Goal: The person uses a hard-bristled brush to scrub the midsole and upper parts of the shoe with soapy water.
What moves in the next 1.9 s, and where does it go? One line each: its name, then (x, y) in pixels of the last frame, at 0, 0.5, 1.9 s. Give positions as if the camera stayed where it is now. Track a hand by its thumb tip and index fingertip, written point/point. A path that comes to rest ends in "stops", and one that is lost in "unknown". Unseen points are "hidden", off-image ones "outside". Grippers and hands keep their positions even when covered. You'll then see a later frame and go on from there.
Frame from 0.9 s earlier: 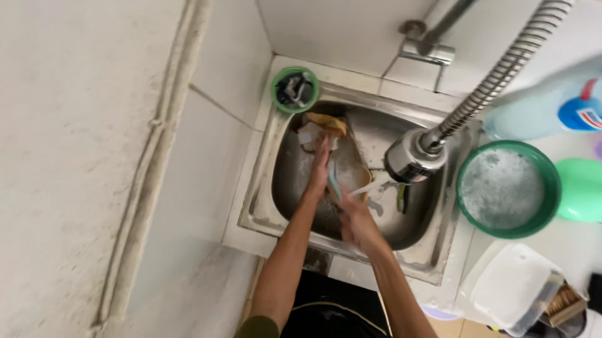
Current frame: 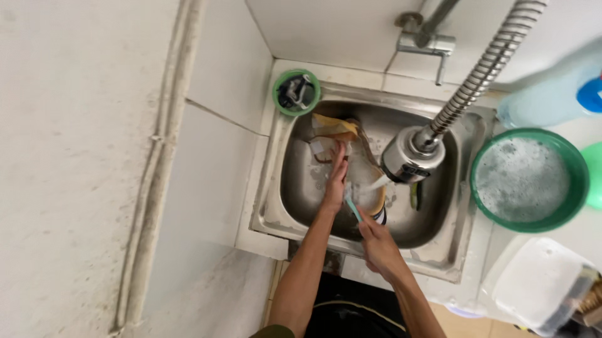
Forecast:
tan and white shoe: (354, 169) (356, 165) (363, 182)
light blue scrubbing toothbrush: (353, 206) (352, 193) (340, 192)
left hand: (349, 160)/(347, 141) (360, 158)/(353, 135) (343, 197)/(345, 170)
right hand: (361, 222)/(355, 209) (360, 209)/(354, 203) (355, 213)/(360, 214)

